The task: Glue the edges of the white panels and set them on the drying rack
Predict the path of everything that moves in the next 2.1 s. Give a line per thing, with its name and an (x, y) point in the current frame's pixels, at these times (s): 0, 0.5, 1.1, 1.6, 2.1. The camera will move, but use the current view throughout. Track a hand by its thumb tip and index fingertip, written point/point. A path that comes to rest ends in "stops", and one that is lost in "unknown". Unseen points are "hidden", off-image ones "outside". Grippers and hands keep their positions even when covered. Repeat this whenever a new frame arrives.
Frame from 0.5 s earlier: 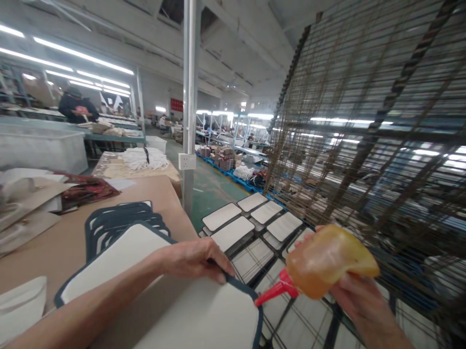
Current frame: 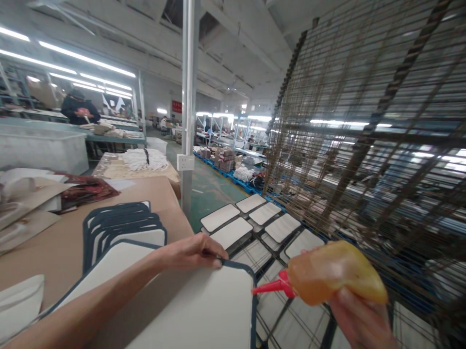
white panel with dark blue trim: (171, 310) (173, 308) (172, 299) (178, 298) (197, 293)
amber glue bottle with red nozzle: (331, 274) (332, 289) (333, 298) (330, 292) (329, 286)
left hand: (227, 269)/(227, 272) (227, 258)/(228, 263) (220, 246)/(223, 251) (219, 237)/(219, 241) (222, 235)/(219, 242)
right hand: (335, 280)/(342, 247) (340, 293)/(337, 256) (336, 302)/(339, 266) unknown

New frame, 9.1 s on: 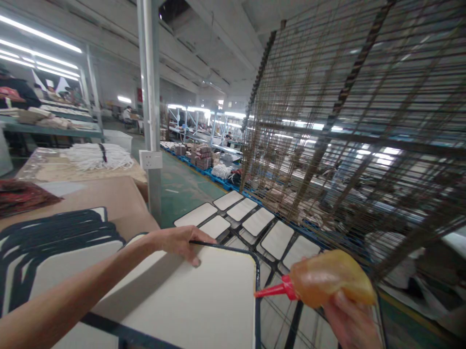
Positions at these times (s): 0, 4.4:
white panel with dark blue trim: (178, 299) (198, 263)
left hand: (200, 272)/(219, 256) (206, 225)/(207, 220)

